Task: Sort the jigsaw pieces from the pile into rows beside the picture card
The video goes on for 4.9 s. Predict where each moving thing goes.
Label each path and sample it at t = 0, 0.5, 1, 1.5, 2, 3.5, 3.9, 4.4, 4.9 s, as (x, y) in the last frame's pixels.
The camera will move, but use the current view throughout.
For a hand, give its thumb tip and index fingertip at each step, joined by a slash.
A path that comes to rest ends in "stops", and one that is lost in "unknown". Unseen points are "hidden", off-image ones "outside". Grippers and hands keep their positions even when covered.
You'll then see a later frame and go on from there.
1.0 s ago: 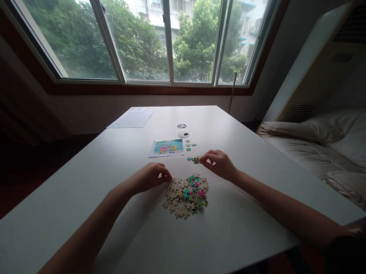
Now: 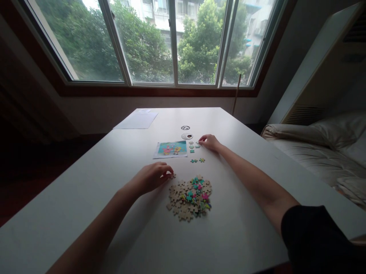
teal-green jigsaw piece: (174, 177) (174, 177) (183, 175) (195, 174) (199, 177) (199, 179) (199, 179) (203, 171) (202, 173)
left hand: (168, 175)/(174, 176) (171, 176)/(172, 175) (174, 172)/(171, 177) (191, 171)/(192, 174) (195, 177)/(195, 181) (195, 177)/(193, 171) (196, 177)/(193, 171) (180, 175)/(184, 177) (177, 174)/(177, 174)
right hand: (199, 142)/(199, 142) (199, 141)/(198, 142) (207, 162)/(205, 162) (197, 187)/(197, 186) (200, 181)/(198, 174) (204, 179)/(202, 178) (203, 181)/(202, 180) (208, 173)/(206, 173) (206, 174)/(205, 174)

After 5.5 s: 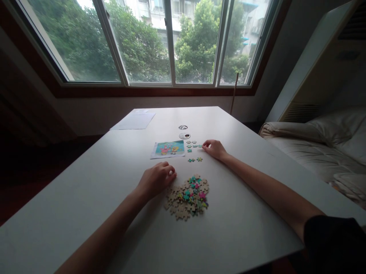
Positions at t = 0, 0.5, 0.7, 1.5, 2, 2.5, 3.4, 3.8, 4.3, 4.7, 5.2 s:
teal patterned jigsaw piece: hidden hidden hidden (176, 168) (192, 174) (193, 173) (203, 159) (206, 157) stops
left hand: (174, 174)/(174, 174) (171, 171)/(173, 172) (170, 171)/(173, 170) (176, 168)/(179, 166) (193, 173)/(191, 174) (193, 174)/(190, 175) (185, 171)/(182, 170) (185, 173)/(184, 172) (188, 180)/(189, 180) (187, 179)/(189, 179) (186, 177)/(187, 178)
right hand: (203, 147)/(203, 148) (202, 146)/(202, 146) (203, 145)/(202, 145) (202, 157)/(201, 157) (196, 180)/(195, 178) (198, 175)/(197, 174) (209, 161)/(207, 160) (211, 158)/(209, 157) (209, 159)/(207, 159) (209, 158)/(207, 158) (205, 183)/(203, 180)

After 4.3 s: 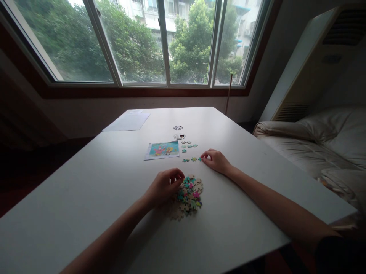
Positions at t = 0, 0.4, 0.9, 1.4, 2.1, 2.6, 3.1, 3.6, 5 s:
pink jigsaw piece: hidden hidden (195, 181) (191, 182) (189, 178) (189, 179) (192, 169) (194, 166) (187, 168)
left hand: (182, 180)/(183, 180) (181, 179)/(183, 180) (180, 177)/(181, 178) (189, 185)/(188, 184) (183, 181)/(185, 177) (184, 183)/(186, 178) (180, 179)/(180, 176) stops
right hand: (204, 159)/(201, 159) (203, 158)/(201, 158) (198, 183)/(197, 180) (195, 184)/(195, 183) (195, 179)/(194, 178) (194, 180)/(194, 178) (199, 171)/(198, 171) (201, 168)/(200, 168) (194, 169)/(189, 169)

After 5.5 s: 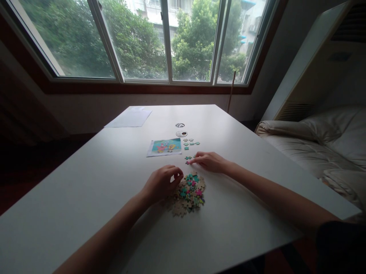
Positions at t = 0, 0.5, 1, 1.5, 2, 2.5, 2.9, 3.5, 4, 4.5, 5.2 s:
green patterned jigsaw piece: hidden hidden hidden hidden hidden hidden (190, 177) (190, 176) (190, 173) (190, 173) (202, 156)
left hand: (180, 176)/(182, 179) (183, 179)/(183, 181) (185, 180)/(190, 178) (184, 177)/(187, 178) (185, 179)/(187, 178) (186, 179)/(187, 179) (186, 179)/(187, 179) (187, 176)/(187, 176) (187, 173)/(187, 176) (187, 173)/(187, 176) (181, 174)/(183, 176)
right hand: (198, 162)/(189, 163) (198, 175)/(194, 175) (198, 173)/(198, 174) (201, 172)/(202, 172) (201, 171)/(202, 172) (202, 165)/(201, 165) (193, 179)/(189, 175) (193, 177)/(194, 176) (194, 173)/(195, 173) (195, 174)/(195, 173) (208, 157)/(207, 156)

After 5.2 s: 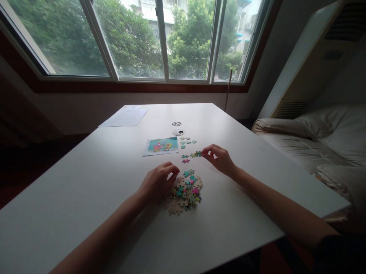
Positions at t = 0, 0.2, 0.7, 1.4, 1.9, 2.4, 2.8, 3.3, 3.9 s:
green patterned jigsaw piece: (198, 154) (203, 149) (208, 152) stops
left hand: (176, 173)/(179, 174) (177, 174)/(179, 175) (177, 174)/(179, 175) (178, 175)/(180, 177) (181, 177)/(182, 179) (184, 175)/(183, 176) (186, 175)/(184, 175) (185, 176)/(184, 175) (183, 176)/(185, 170)
right hand: (203, 155)/(202, 154) (207, 150)/(206, 150) (211, 152)/(209, 152) (209, 154)/(206, 153) (203, 160)/(199, 160) (192, 174)/(188, 172) stops

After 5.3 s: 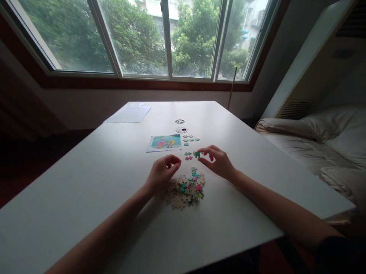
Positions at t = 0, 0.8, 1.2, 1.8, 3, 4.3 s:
turquoise jigsaw piece: (197, 155) (197, 154) (193, 147) (191, 144) stops
left hand: (181, 164)/(181, 164) (178, 165)/(179, 164) (178, 165)/(179, 166) (178, 166)/(179, 166) (179, 166)/(180, 167) (188, 172)/(188, 174)
right hand: (200, 160)/(198, 152) (200, 159)/(198, 152) (196, 151)/(194, 147) (193, 145)/(193, 144) (196, 171)/(195, 169) (194, 170)/(190, 165)

